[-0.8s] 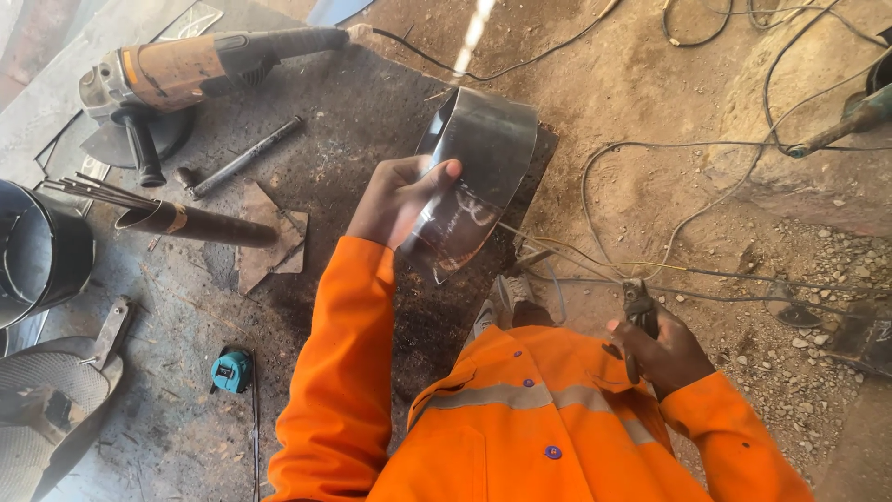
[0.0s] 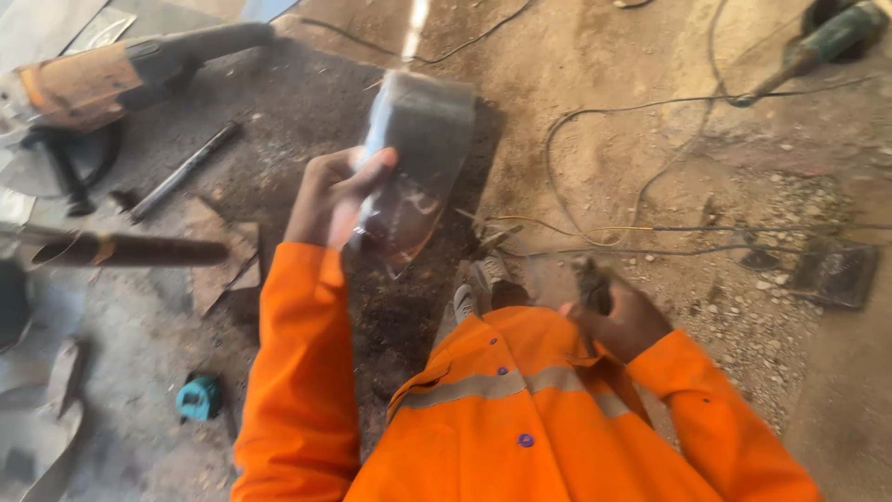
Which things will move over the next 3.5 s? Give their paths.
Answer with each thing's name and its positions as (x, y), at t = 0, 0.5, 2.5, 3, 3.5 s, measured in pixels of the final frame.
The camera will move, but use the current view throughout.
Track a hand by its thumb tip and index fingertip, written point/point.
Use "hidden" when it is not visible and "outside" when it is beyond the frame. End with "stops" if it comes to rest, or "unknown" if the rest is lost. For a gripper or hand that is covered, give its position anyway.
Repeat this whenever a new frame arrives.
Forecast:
curved sheet metal band: (414, 170) (406, 160) (410, 158) (393, 182) (404, 165)
left hand: (403, 163)/(385, 190) (388, 151)/(372, 186) (399, 138)/(362, 181) (381, 138)/(362, 174) (387, 147)/(391, 166)
right hand: (563, 311)/(578, 306) (575, 300)/(582, 285) unknown

